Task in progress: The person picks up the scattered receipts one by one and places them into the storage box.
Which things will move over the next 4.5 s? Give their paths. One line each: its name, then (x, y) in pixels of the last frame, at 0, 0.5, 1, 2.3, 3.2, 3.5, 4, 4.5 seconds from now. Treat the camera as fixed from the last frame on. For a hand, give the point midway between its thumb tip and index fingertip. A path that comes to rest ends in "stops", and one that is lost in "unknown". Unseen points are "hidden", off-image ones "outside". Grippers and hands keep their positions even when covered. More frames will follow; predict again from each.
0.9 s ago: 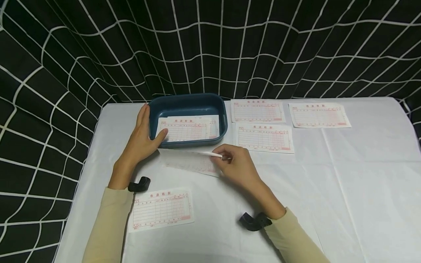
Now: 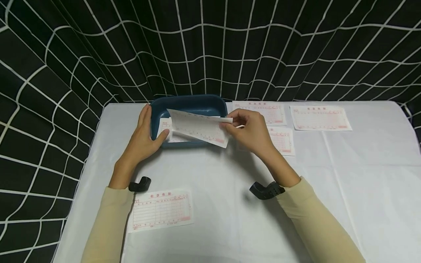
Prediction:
right hand: (231, 125) (224, 114) (227, 103) (199, 170) (192, 193) stops

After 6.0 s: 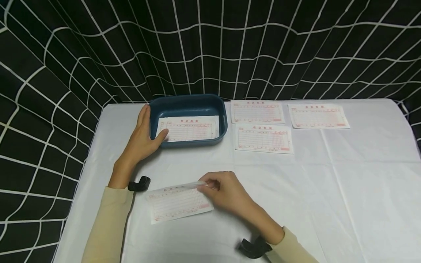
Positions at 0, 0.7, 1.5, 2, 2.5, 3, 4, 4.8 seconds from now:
white receipt with red print: (180, 202) (202, 168) (196, 118) (182, 121) (184, 129) stops
right hand: (209, 183) (232, 156) (225, 112) (208, 114) (201, 107) (215, 112) (264, 126) (278, 134)

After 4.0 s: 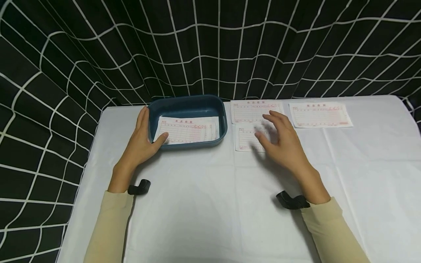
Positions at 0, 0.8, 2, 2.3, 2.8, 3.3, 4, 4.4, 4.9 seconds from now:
white receipt with red print: (253, 138) (253, 138) (253, 138) (264, 139) (263, 140) (267, 135) (244, 109) (213, 119) (196, 124)
right hand: (264, 126) (279, 133) (283, 134) (283, 135) (286, 136) (290, 133) (274, 113) (244, 112) (224, 111)

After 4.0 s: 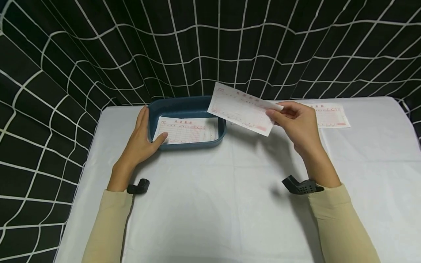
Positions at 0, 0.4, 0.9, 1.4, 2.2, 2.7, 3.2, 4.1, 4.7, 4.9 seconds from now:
white receipt with red print: (243, 109) (212, 119) (196, 124) (191, 131) stops
white receipt with red print: (328, 116) (328, 116) (328, 116) (328, 116) (328, 116) (328, 116) (328, 116) (328, 116) (328, 116) (320, 112)
right hand: (272, 113) (243, 112) (223, 112) (231, 103) (273, 106) (303, 108) (330, 104) (328, 107) (330, 107) (331, 108)

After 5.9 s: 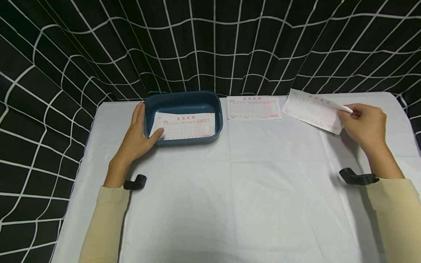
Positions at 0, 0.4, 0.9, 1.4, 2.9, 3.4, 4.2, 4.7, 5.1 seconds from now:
white receipt with red print: (314, 111) (315, 106) (283, 108) (253, 106) (179, 120) (181, 127) stops
right hand: (340, 112) (341, 110) (310, 109) (281, 106) (209, 110) (222, 99) (264, 103) (269, 105) (270, 105)

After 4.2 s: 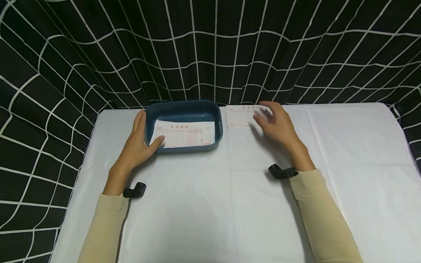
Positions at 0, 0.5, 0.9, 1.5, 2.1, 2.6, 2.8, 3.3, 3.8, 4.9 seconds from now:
white receipt with red print: (247, 116) (247, 116) (247, 116) (247, 116) (247, 116) (247, 116) (255, 114) (256, 113) (259, 115) (269, 98)
right hand: (263, 111) (267, 114) (268, 113) (269, 113) (268, 113) (269, 113) (270, 113) (272, 115) (278, 116) (290, 103)

